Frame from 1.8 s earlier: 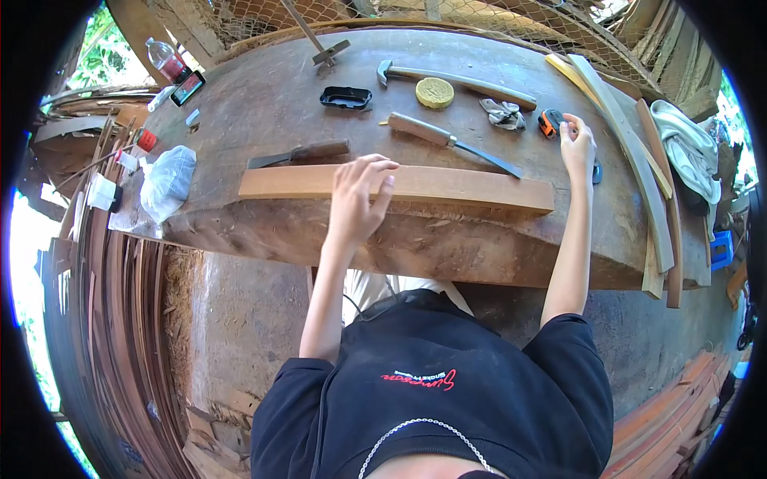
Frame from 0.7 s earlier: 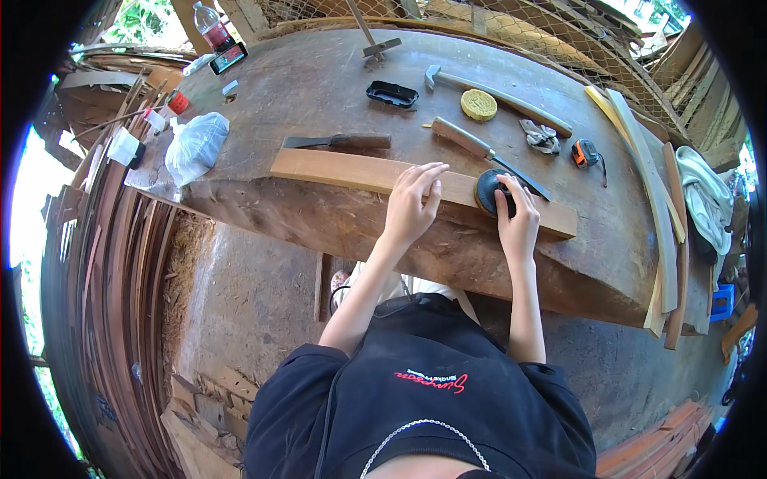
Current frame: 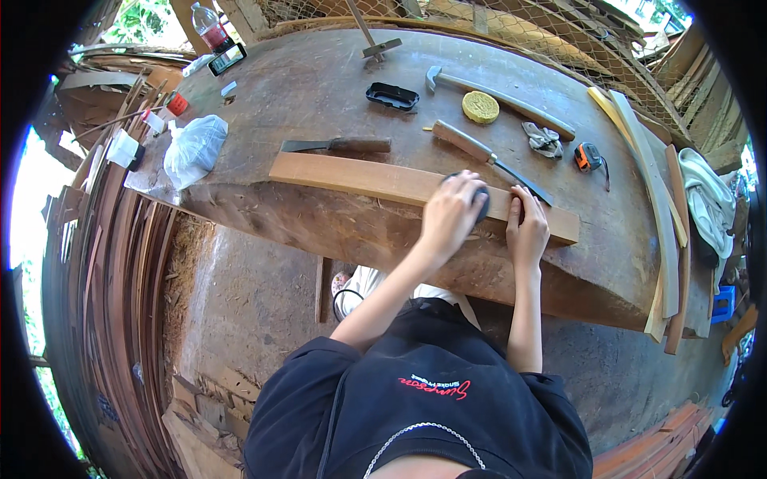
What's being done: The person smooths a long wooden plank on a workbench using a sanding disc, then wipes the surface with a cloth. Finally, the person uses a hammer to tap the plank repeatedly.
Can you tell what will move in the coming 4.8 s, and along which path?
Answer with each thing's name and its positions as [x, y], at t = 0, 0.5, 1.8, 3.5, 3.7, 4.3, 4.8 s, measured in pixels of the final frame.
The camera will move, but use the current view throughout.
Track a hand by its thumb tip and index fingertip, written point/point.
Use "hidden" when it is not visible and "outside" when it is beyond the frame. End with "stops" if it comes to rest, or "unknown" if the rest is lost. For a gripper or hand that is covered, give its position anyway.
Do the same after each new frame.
round black sanding disc: [469, 198] [409, 171] [295, 164] [432, 190] [365, 164] [415, 187] [414, 187]
left hand: [480, 195]/[476, 182] [422, 168]/[404, 159] [304, 154]/[288, 154] [424, 176]/[406, 167] [374, 160]/[357, 154] [416, 177]/[400, 168] [421, 181]/[404, 172]

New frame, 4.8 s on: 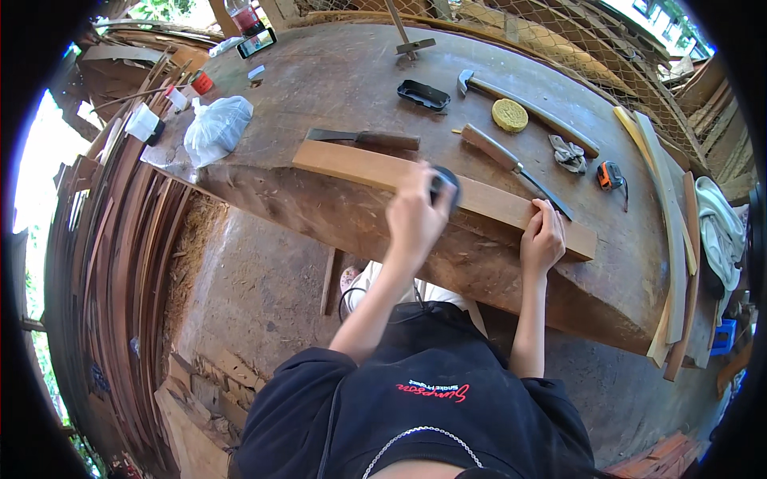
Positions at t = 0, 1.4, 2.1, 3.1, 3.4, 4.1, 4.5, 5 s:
round black sanding disc: [440, 188] [447, 190] [451, 189] [319, 144] [439, 191] [462, 197] [320, 143] [396, 162]
left hand: [447, 183]/[430, 172] [451, 181]/[431, 170] [457, 178]/[434, 165] [328, 134]/[313, 138] [444, 187]/[427, 175] [470, 191]/[451, 176] [331, 133]/[315, 136] [405, 155]/[387, 149]

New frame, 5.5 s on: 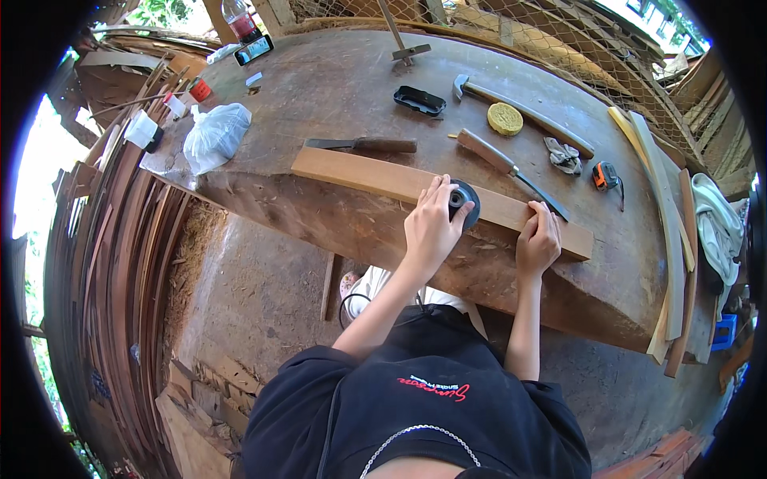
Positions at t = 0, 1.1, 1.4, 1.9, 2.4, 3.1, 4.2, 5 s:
round black sanding disc: [459, 205] [343, 153] [430, 189] [436, 194] [354, 153] [377, 164] [332, 155] [319, 153]
left hand: [460, 196]/[442, 181] [349, 147]/[335, 145] [428, 177]/[415, 167] [436, 183]/[420, 172] [358, 146]/[344, 145] [381, 158]/[366, 156] [343, 149]/[328, 146] [329, 143]/[315, 150]

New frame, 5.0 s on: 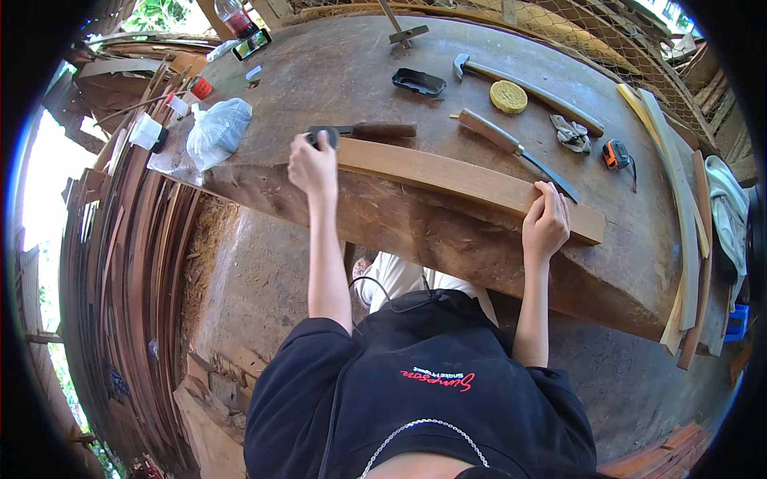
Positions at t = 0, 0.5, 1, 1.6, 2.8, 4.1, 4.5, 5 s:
round black sanding disc: [321, 141] [327, 139] [433, 168] [499, 198] [353, 141] [325, 140] [443, 173] [414, 158]
left hand: [330, 131]/[317, 139] [339, 132]/[326, 136] [438, 160]/[420, 152] [497, 186]/[479, 170] [359, 133]/[342, 132] [333, 129]/[316, 133] [447, 163]/[428, 152] [421, 153]/[403, 147]

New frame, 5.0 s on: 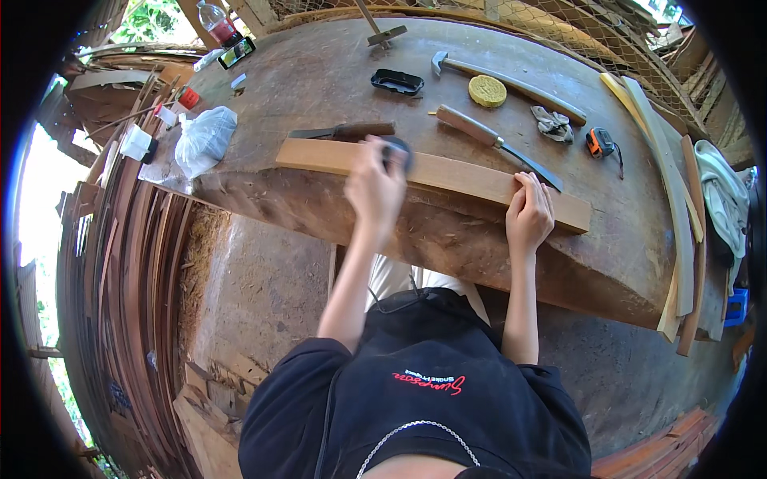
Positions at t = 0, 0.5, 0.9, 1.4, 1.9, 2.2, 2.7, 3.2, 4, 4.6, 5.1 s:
round black sanding disc: [393, 157] [295, 141] [440, 173] [403, 157] [320, 142] [445, 176] [416, 165] [305, 148] [408, 162] [371, 148] [310, 138]
left hand: [399, 151]/[382, 147] [301, 132]/[287, 137] [442, 165]/[424, 152] [409, 151]/[393, 144] [327, 134]/[312, 137] [444, 162]/[427, 154] [421, 159]/[403, 152] [313, 141]/[298, 147] [403, 154]/[387, 147] [376, 139]/[360, 136] [315, 129]/[301, 132]

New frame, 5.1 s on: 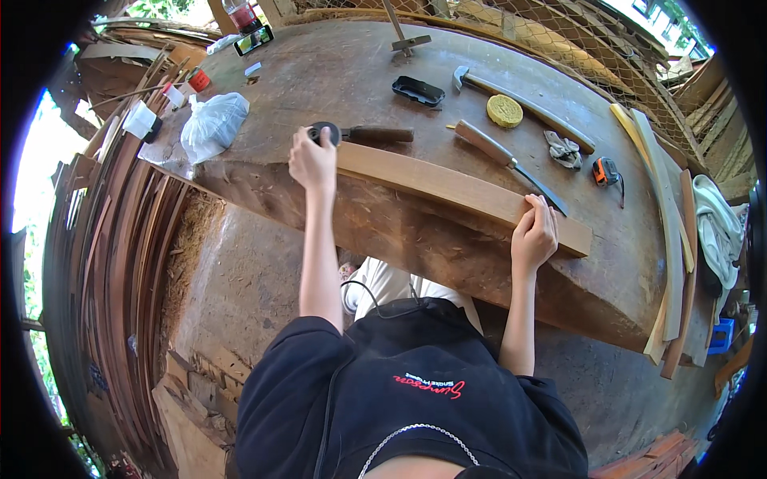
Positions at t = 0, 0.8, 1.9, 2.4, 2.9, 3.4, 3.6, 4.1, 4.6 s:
round black sanding disc: [324, 137] [426, 166] [309, 139] [403, 161] [472, 200] [400, 155] [454, 185] [419, 166] [338, 140]
left hand: [331, 128]/[316, 129] [432, 161]/[417, 153] [319, 133]/[306, 134] [406, 154]/[391, 148] [475, 195]/[462, 181] [407, 150]/[390, 144] [455, 177]/[440, 162] [425, 160]/[407, 152] [348, 132]/[331, 134]

